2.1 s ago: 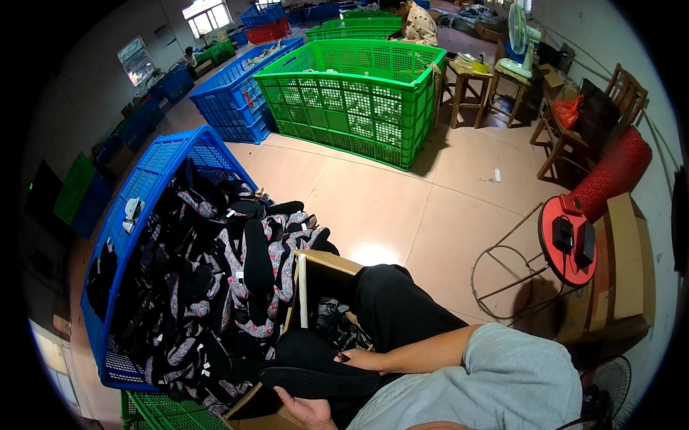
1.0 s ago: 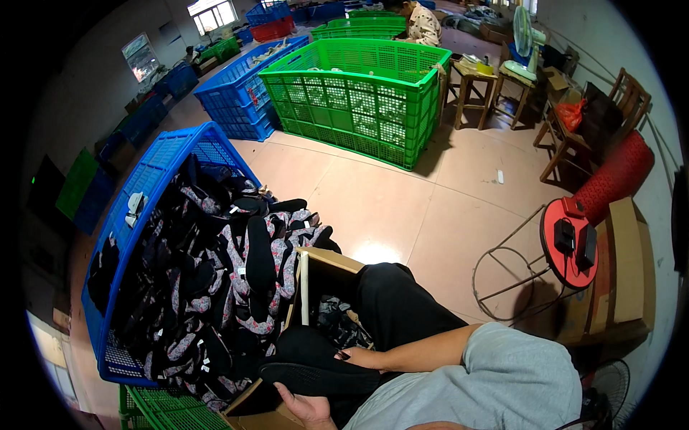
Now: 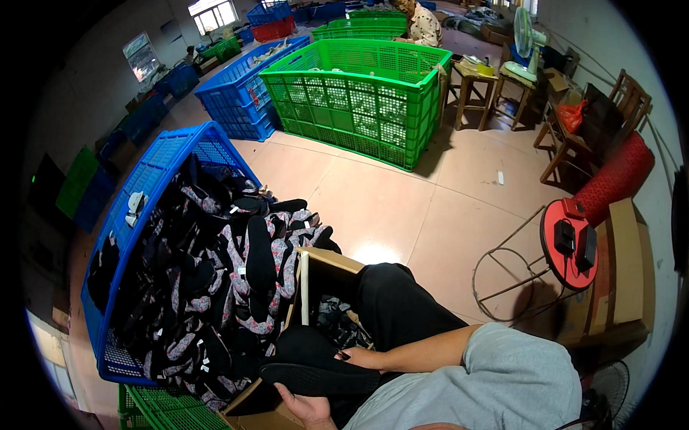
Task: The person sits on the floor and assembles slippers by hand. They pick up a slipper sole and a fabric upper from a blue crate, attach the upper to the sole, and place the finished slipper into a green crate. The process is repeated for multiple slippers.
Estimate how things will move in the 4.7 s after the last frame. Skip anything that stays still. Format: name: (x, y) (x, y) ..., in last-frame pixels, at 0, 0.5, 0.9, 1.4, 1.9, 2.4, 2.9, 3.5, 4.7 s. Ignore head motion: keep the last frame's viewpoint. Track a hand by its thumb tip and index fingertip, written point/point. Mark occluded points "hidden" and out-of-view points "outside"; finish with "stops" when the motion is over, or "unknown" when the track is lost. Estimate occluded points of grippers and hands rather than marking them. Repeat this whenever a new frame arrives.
black slipper with floral lining: (319, 378) (320, 378) (320, 378) (319, 378) (320, 379) (320, 378) (320, 378) (320, 379) (301, 378)
small thread snips: (342, 355) (342, 356) (342, 356) (342, 355) (343, 356) (343, 356) (343, 356) (343, 356) (345, 337)
right hand: (331, 361)/(335, 366) (331, 361)/(336, 366) (331, 360)/(336, 365) (330, 362)/(336, 365) (332, 361)/(336, 366) (330, 360)/(336, 366) (331, 360)/(335, 366) (331, 361)/(336, 366) (335, 346)/(332, 347)

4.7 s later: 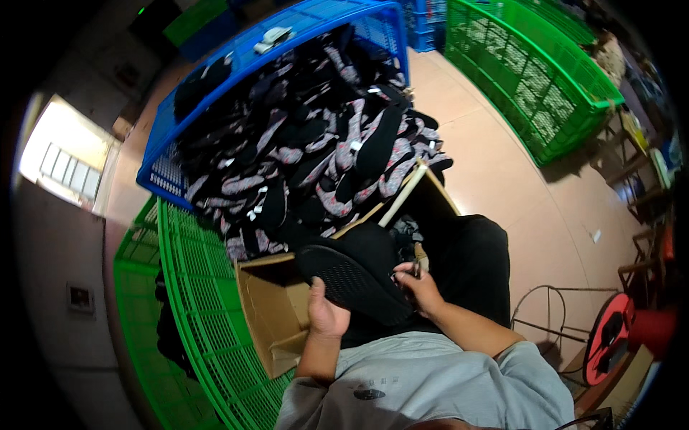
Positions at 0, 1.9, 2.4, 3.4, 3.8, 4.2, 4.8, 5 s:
black slipper with floral lining: (353, 284) (365, 280) (379, 274) (392, 265) (395, 256) (406, 256) (420, 241) (423, 236)
left hand: (312, 278)/(327, 259) (332, 269)/(358, 253) (341, 255)/(361, 238) (429, 322)/(404, 324) (427, 313)/(406, 309) (405, 302)/(399, 279) (412, 301)/(412, 301) (416, 306)/(418, 311)
right hand: (401, 272)/(396, 271) (391, 295)/(370, 262) (397, 286)/(374, 257) (396, 253)/(386, 249) (406, 240)/(393, 241) (420, 223)/(396, 233) (445, 220)/(400, 227) (449, 221)/(401, 229)

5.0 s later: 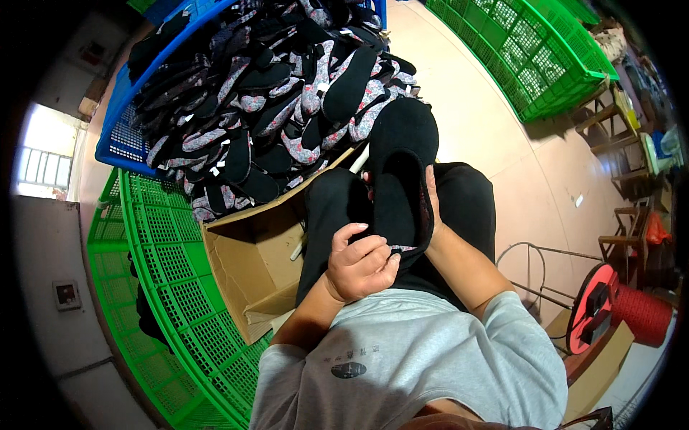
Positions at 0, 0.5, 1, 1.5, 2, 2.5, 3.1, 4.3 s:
black slipper with floral lining: (403, 177) (415, 173) (398, 191) (371, 215) (327, 216) (339, 212) (352, 236) hidden
small thread snips: hidden hidden hidden (390, 190) (373, 213) (401, 189) (436, 160) (426, 173)
large green plastic crate of black slippers: (159, 303) (159, 303) (159, 303) (159, 303) (159, 303) (159, 303) (159, 303) (161, 342)
left hand: (394, 258)/(396, 264) (392, 251)/(397, 250) (341, 227)/(327, 194) (333, 210)/(364, 197) (322, 226)/(301, 205) (347, 253)/(299, 213) (312, 255)/(323, 236) (163, 312)/(165, 315)
right hand: (432, 162)/(376, 168) (444, 165)/(387, 163) (425, 176)/(377, 184) (376, 196)/(370, 188) (362, 228)/(356, 212) (377, 192)/(366, 198) (424, 155)/(414, 167) (408, 173)/(405, 173)

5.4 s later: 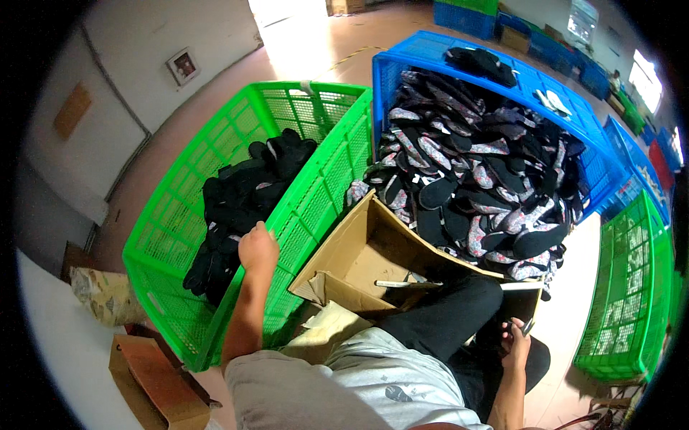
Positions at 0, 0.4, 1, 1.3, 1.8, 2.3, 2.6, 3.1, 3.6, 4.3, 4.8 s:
black slipper with floral lining: hidden hidden hidden hidden hidden hidden (261, 145) (434, 284) (454, 327) stops
small thread snips: (525, 328) (533, 324) (550, 338) (558, 344) (557, 342) (554, 334) (549, 322) (505, 307) (499, 326) (490, 318) (501, 324)
large green plastic crate of black slippers: (253, 217) (277, 185) stops
left hand: (272, 231)/(264, 233) (266, 217)/(267, 227) (268, 215)/(270, 208) (264, 205)/(266, 192) (266, 210)/(261, 205) (256, 184)/(249, 185) (254, 132)/(255, 124) (433, 267)/(441, 271) (455, 301)/(461, 303) (456, 312)/(459, 307) (454, 310)/(459, 305)
right hand: (516, 324)/(514, 319) (530, 319)/(529, 310) (559, 333)/(560, 327) (556, 337)/(557, 331) (553, 334)/(555, 329) (551, 326)/(551, 321) (545, 314)/(545, 310) (500, 310)/(500, 302) (485, 320)/(486, 310) (476, 313)/(472, 317) (491, 316)/(486, 318)

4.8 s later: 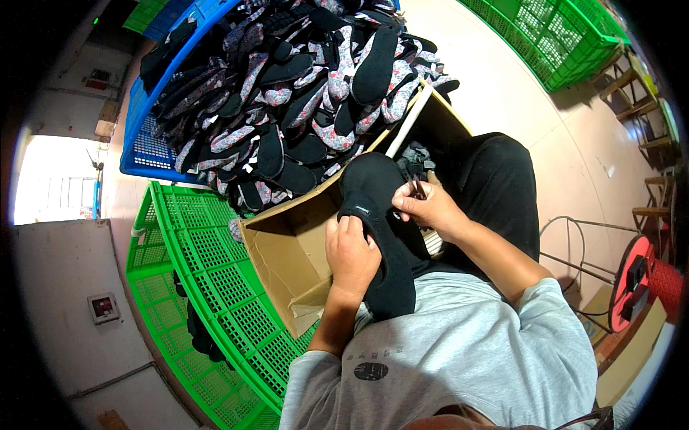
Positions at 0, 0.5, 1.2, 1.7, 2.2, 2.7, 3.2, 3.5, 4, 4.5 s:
black slipper with floral lining: (382, 253) (382, 256) (378, 263) (381, 260) (383, 261) (383, 261) (380, 255) (383, 253) (383, 235) (115, 330)
small thread snips: (417, 190) (405, 208) (398, 212) (393, 216) (388, 216) (386, 216) (402, 208) (405, 205) (411, 204) (411, 204)
left hand: (366, 234)/(361, 228) (358, 236)/(360, 226) (382, 219)/(379, 213) (371, 210)/(370, 206) (372, 208)/(370, 205) (372, 207)/(370, 203) (312, 209)/(309, 204) (309, 255)/(308, 249) (388, 287)/(388, 265) (197, 290)/(175, 285)
right hand: (395, 202)/(397, 205) (387, 217)/(392, 219) (393, 209)/(396, 212) (400, 214)/(398, 211) (394, 219)/(393, 216) (392, 219)/(394, 214) (400, 212)/(399, 206) stops

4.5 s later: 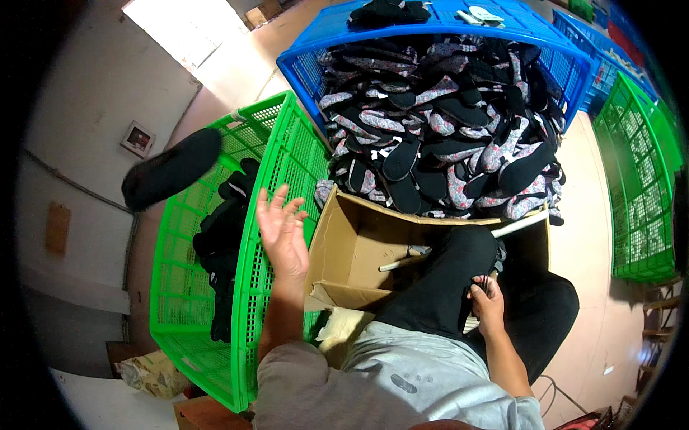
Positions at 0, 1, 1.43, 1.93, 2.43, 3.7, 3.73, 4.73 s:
inside-out floral slipper with black sole: (525, 168) (525, 168) (525, 168) (525, 168) (525, 168) (522, 166) (524, 167) (477, 285)
small thread snips: (483, 286) (484, 312) (484, 314) (485, 319) (482, 315) (483, 302) (484, 302) (513, 285)
left hand: (291, 213)/(266, 189) (321, 192)/(329, 183) (332, 204)/(331, 200) (323, 176)/(327, 175) (324, 152)/(332, 146) (502, 185)/(494, 180) (503, 185)/(494, 180) (408, 310)/(412, 309)
right hand: (474, 286)/(475, 279) (485, 301)/(480, 306) (485, 304)/(480, 309) (487, 310)/(481, 314) (484, 305)/(477, 308) (482, 294)/(473, 295) (482, 294)/(474, 294) (514, 279)/(507, 272)

